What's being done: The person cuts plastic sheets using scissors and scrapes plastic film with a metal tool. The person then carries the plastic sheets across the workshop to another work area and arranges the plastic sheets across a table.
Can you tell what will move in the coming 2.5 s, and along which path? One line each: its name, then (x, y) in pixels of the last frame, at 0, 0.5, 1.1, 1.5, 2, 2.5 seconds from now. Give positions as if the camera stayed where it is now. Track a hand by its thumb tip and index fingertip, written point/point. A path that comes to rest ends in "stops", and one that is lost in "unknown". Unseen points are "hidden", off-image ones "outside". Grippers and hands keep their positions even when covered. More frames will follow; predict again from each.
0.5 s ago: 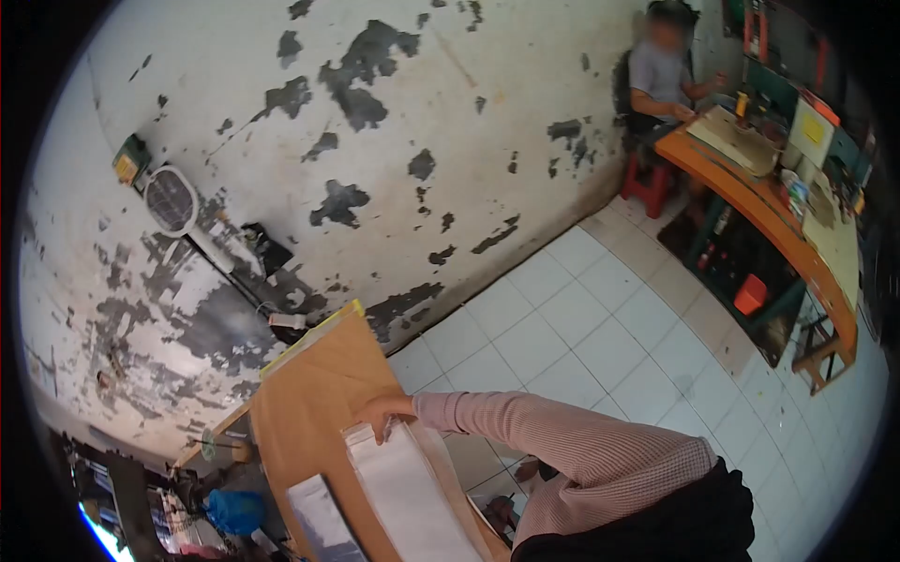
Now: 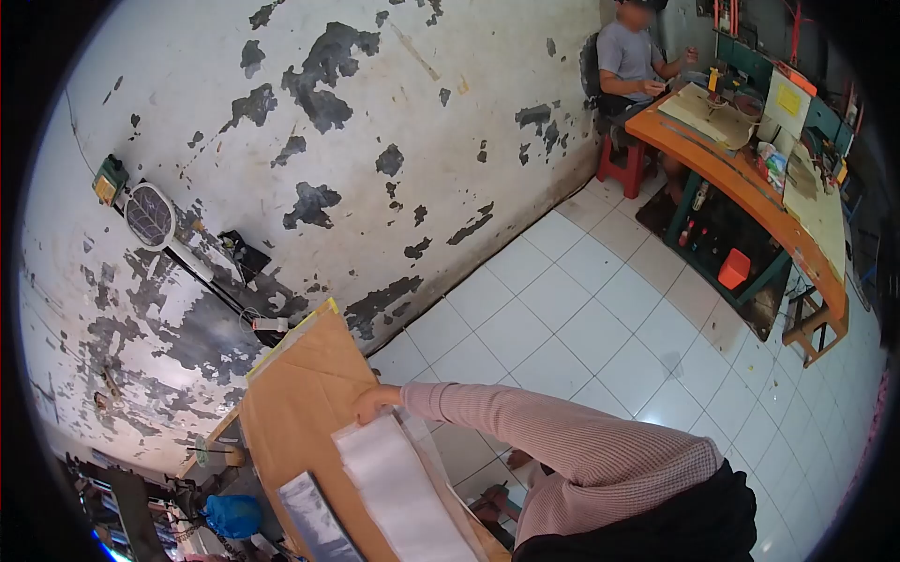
stack of long translucent plastic sheets: (418, 517) (415, 519) (423, 557) outside outside outside
left hand: (368, 527)/(369, 524) (373, 539)/(371, 537) outside outside outside outside
right hand: (362, 428)/(370, 421) (364, 444)/(356, 438) (350, 448)/(335, 443) (308, 459)/(295, 452) (336, 517)/(326, 512) (329, 541)/(314, 531)

